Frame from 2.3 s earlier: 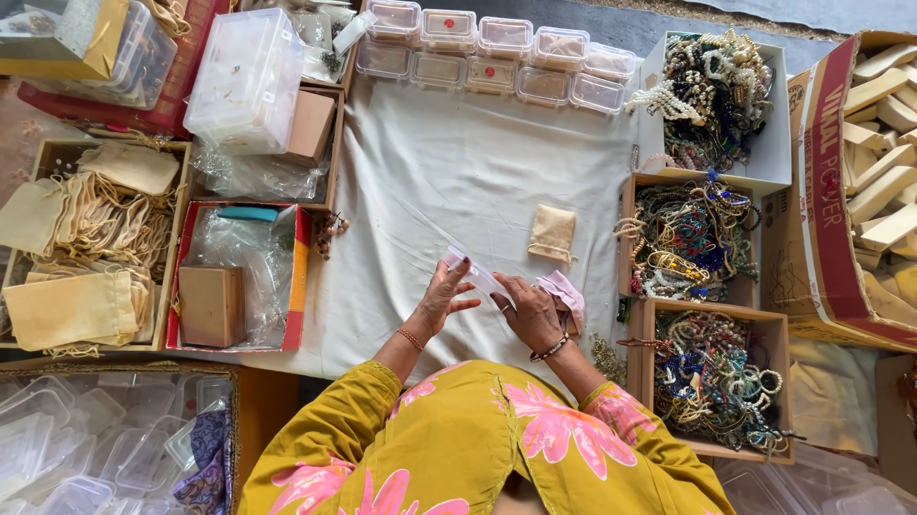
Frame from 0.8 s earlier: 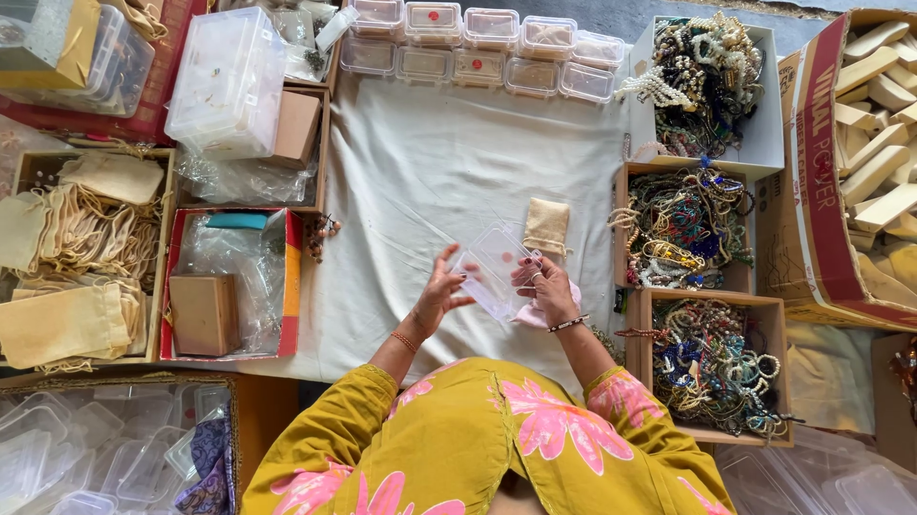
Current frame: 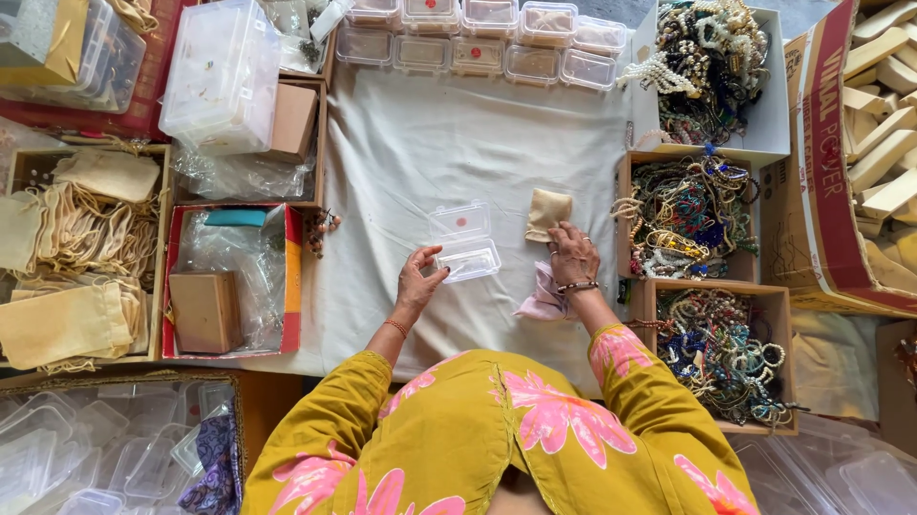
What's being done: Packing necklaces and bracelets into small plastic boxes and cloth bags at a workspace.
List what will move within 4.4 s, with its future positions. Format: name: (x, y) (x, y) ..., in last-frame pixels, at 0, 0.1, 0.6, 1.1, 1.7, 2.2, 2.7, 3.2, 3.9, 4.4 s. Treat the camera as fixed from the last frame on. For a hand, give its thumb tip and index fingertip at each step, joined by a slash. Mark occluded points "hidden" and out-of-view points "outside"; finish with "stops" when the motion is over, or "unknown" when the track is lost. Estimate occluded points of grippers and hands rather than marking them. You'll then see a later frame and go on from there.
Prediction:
beige cloth pouch: (549, 215) (549, 212) (496, 247) (470, 266) (467, 263) (471, 261) (468, 262) (471, 262) (470, 263) (478, 269)
left hand: (448, 271)/(442, 247) (450, 272)/(442, 247) (448, 273)/(439, 247) (452, 276)/(445, 253) (462, 290)/(460, 279) (459, 289)/(461, 277) (461, 288)/(455, 283) (469, 297)/(465, 272) (464, 294)/(459, 283) (462, 265)/(460, 247)
right hand: (550, 244)/(550, 229) (554, 239)/(552, 229) (519, 240)/(514, 239) (490, 269)/(495, 260) (479, 286)/(481, 277) (487, 284)/(485, 273) (484, 282)/(488, 274) (475, 286)/(482, 250) (484, 283)/(490, 276) (507, 247)/(509, 223)

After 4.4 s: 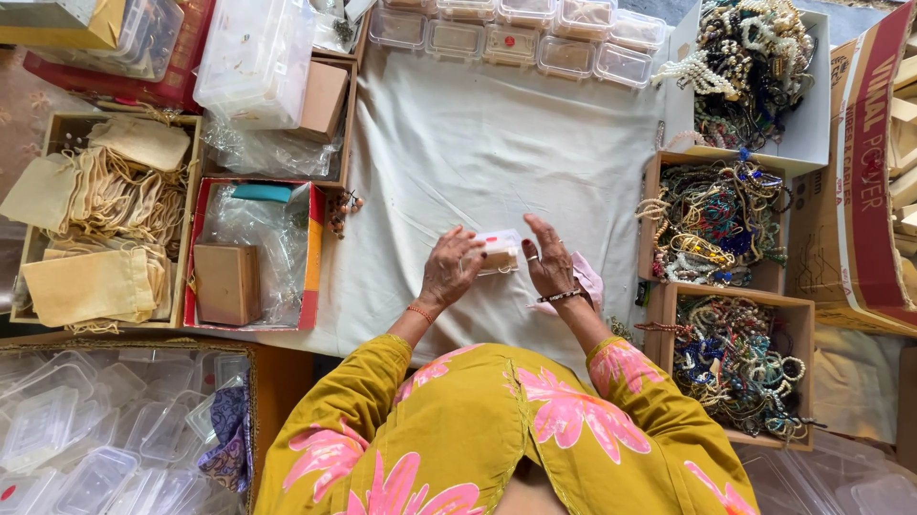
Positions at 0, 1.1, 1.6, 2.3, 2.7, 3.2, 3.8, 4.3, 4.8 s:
small clear plastic box with red sticker: (494, 250) (488, 232) (491, 237) (494, 219) (499, 222) (500, 229) (570, 164) (658, 35) (647, 41)
left hand: (480, 253)/(479, 235) (467, 234)/(467, 217) (471, 247)/(471, 225) (477, 223)/(474, 193) (481, 230)/(481, 191) stops
right hand: (527, 239)/(530, 214) (513, 246)/(513, 220) (510, 250)/(513, 223) (529, 251)/(525, 221) (528, 242)/(539, 206) (527, 248)/(542, 215) (594, 177)/(598, 171) (678, 42)/(690, 48) (668, 49)/(680, 51)

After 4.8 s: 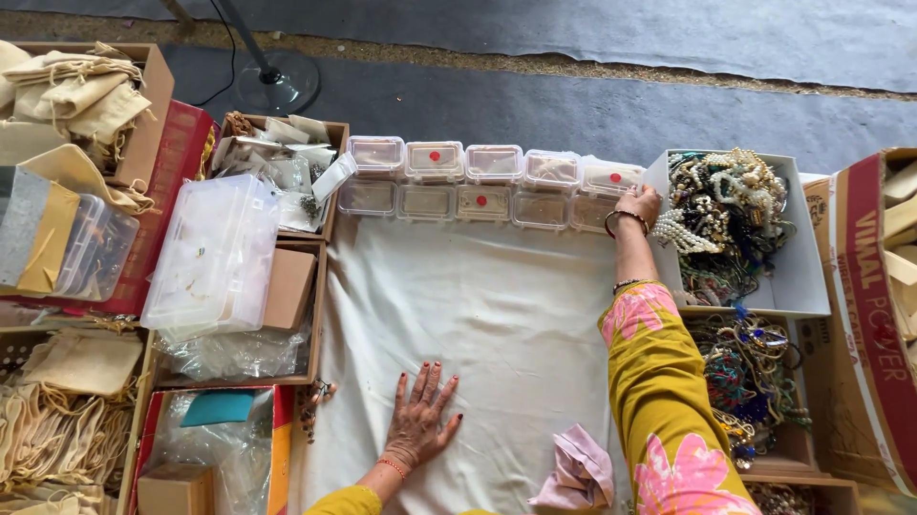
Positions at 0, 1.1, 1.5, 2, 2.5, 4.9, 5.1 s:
small clear plastic box with red sticker: (612, 177) (603, 194) stops
pink wiping cloth: (577, 471) (563, 489) (560, 465) (541, 470) (541, 459) (573, 461) (573, 461)
left hand: (457, 415)/(454, 373) (453, 416)/(451, 378) (446, 432)/(440, 395) (431, 483)/(426, 444) (376, 480)/(347, 447) (379, 509)/(370, 468) (386, 506)/(376, 465)
right hand: (633, 185)/(646, 184) (563, 509)/(565, 460) (573, 475)/(570, 453) (535, 486)/(537, 458) (535, 476)/(537, 453) outside outside

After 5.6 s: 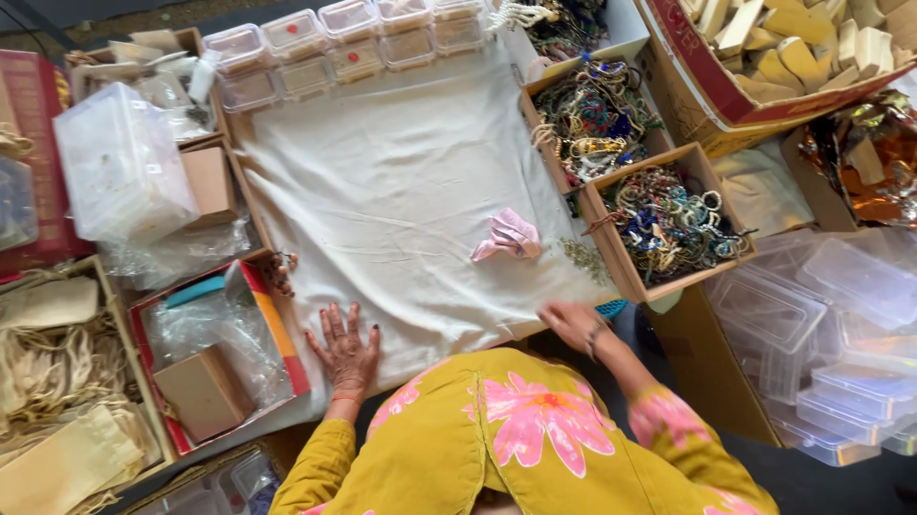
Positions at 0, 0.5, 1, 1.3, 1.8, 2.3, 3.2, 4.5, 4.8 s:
pink wiping cloth: (507, 237) (498, 244) (499, 244) (499, 244) (499, 244) (499, 244) (499, 244) (433, 202) (369, 243)
dark red bead necklace: (602, 223) (602, 223) (602, 223) (601, 228) (577, 211) (487, 269) (435, 207) (404, 242) (421, 225)
left hand: (376, 330)/(354, 303) (369, 328)/(351, 308) (364, 327)/(346, 309) (361, 324)/(344, 308) (416, 286)/(405, 265) (458, 300)/(461, 292) (410, 258)/(407, 247) (395, 300)/(388, 273) (396, 300)/(390, 273)
right hand: (543, 318)/(548, 318) (498, 262)/(489, 238) (663, 213)/(673, 205) (612, 227)/(617, 216) (581, 210)/(577, 208) (530, 240)/(520, 236) (499, 204)/(488, 185) (451, 207)/(436, 187) (396, 245)/(373, 233)

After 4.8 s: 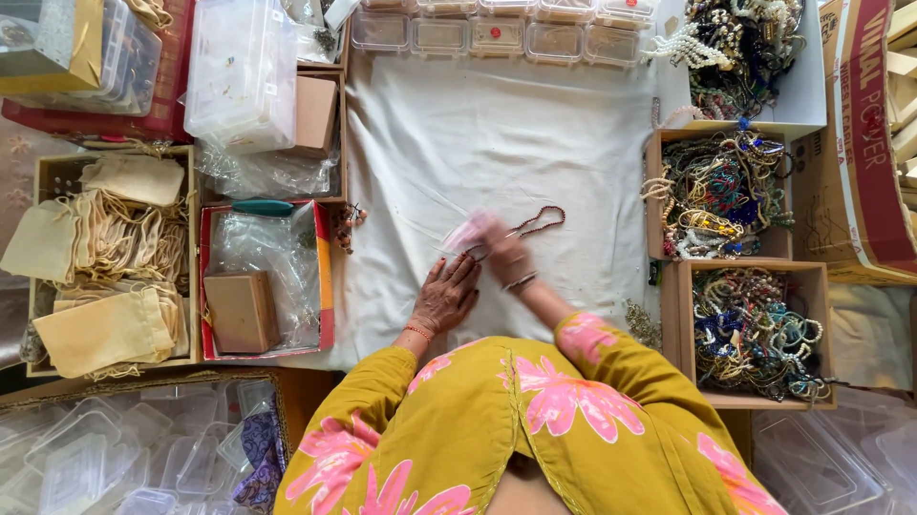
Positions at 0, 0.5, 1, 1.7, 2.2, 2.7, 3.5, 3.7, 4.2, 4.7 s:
pink wiping cloth: (470, 232) (567, 199) (514, 235) (522, 235) (473, 268) (587, 256) (597, 272) (597, 272) (589, 262) (486, 256)
dark red bead necklace: (521, 229) (513, 235) (488, 248) (488, 247) (525, 236) (510, 246) (515, 247) (514, 229) (514, 215) (516, 216)
left hand: (473, 293)/(476, 265) (471, 292)/(474, 265) (468, 293)/(472, 268) (469, 294)/(472, 270) (470, 295)/(473, 269) (465, 286)/(472, 269) (477, 249)/(481, 236) (468, 245)/(469, 234) (487, 290)/(492, 263) (483, 300)/(488, 283)
right hand: (491, 240)/(474, 222) (577, 210)/(571, 189) (541, 237)/(519, 213) (547, 242)/(525, 221) (504, 266)/(485, 247) (601, 262)/(589, 243) (557, 252)/(561, 247) (576, 215)/(586, 195) (593, 259)/(589, 247) (499, 252)/(484, 232)

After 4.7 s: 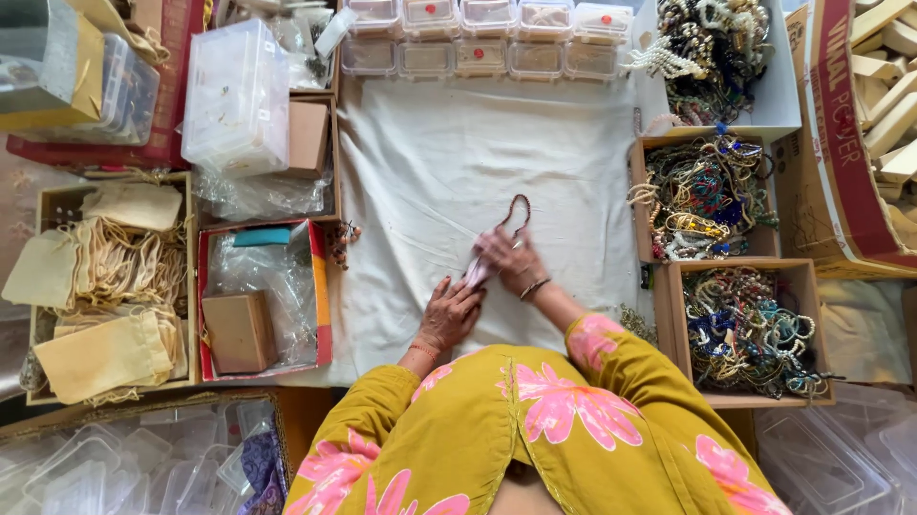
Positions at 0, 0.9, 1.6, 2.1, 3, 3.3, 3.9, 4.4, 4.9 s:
pink wiping cloth: (480, 263) (537, 219) (538, 228) (477, 260) (535, 237) (575, 247) (580, 255) (513, 240) (552, 225)
dark red bead necklace: (509, 225) (502, 255) (502, 259) (525, 247) (495, 264) (512, 258) (522, 229) (495, 257) (503, 255)
left hand: (479, 307)/(483, 291) (474, 304)/(481, 288) (475, 304)/(481, 289) (474, 304)/(478, 291) (476, 303)/(482, 289) (476, 297)/(481, 291) (490, 241)/(495, 229) (469, 290)/(472, 268) (469, 290)/(472, 274)
right hand: (494, 260)/(478, 241) (547, 225)/(535, 206) (553, 236)/(536, 216) (498, 275)/(475, 255) (552, 243)/(535, 224) (590, 259)/(579, 240) (595, 272)/(581, 247) (531, 255)/(517, 236) (569, 237)/(555, 220)

